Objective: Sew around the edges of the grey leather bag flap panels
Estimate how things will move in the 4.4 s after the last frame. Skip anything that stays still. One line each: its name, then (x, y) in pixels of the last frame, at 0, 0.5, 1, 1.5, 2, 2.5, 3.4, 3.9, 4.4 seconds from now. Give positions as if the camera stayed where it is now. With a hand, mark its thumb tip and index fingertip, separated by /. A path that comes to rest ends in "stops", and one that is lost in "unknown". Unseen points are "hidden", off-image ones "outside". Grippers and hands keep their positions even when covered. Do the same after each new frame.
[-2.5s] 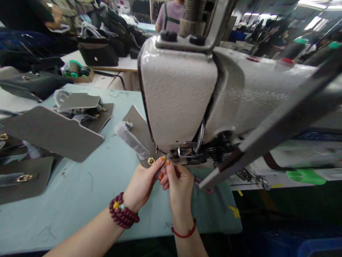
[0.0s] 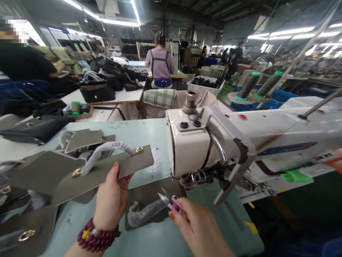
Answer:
grey leather flap panel with wrapped handle: (151, 203) (151, 203) (156, 203) (137, 211) (143, 199) (142, 197) (141, 199) (140, 196) (151, 191)
pink thread snips: (172, 203) (213, 209) (220, 214) stops
right hand: (176, 211)/(173, 212) (212, 212)/(210, 202) (185, 203)/(179, 203) (185, 201)/(177, 212) (183, 191)/(180, 205) (188, 193)/(179, 195) (182, 197)/(174, 200) (181, 189)/(173, 198) (180, 181)/(179, 205)

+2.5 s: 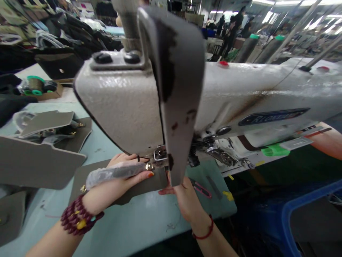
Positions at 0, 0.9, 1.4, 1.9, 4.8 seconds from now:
grey leather flap panel with wrapped handle: (119, 178) (117, 180) (115, 178) (129, 173) (124, 194)
right hand: (168, 172)/(160, 175) (161, 176)/(154, 179) (160, 169)/(153, 178) (160, 161)/(158, 184) (154, 173)/(145, 172)

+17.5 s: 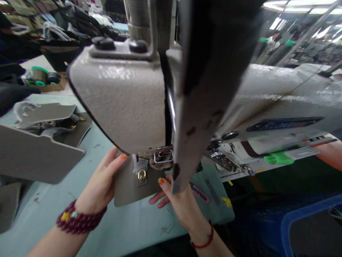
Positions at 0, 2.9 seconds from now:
grey leather flap panel with wrapped handle: (138, 175) (124, 179)
left hand: (132, 155)/(133, 146) (158, 170)/(166, 173)
right hand: (158, 177)/(156, 188) (167, 175)/(163, 183)

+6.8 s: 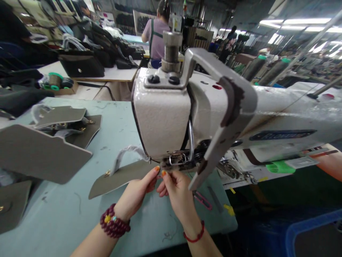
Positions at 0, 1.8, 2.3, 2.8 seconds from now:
grey leather flap panel with wrapped handle: (126, 177) (133, 213) (134, 216) (152, 220)
left hand: (157, 168)/(156, 180) (151, 172)/(151, 170) unknown

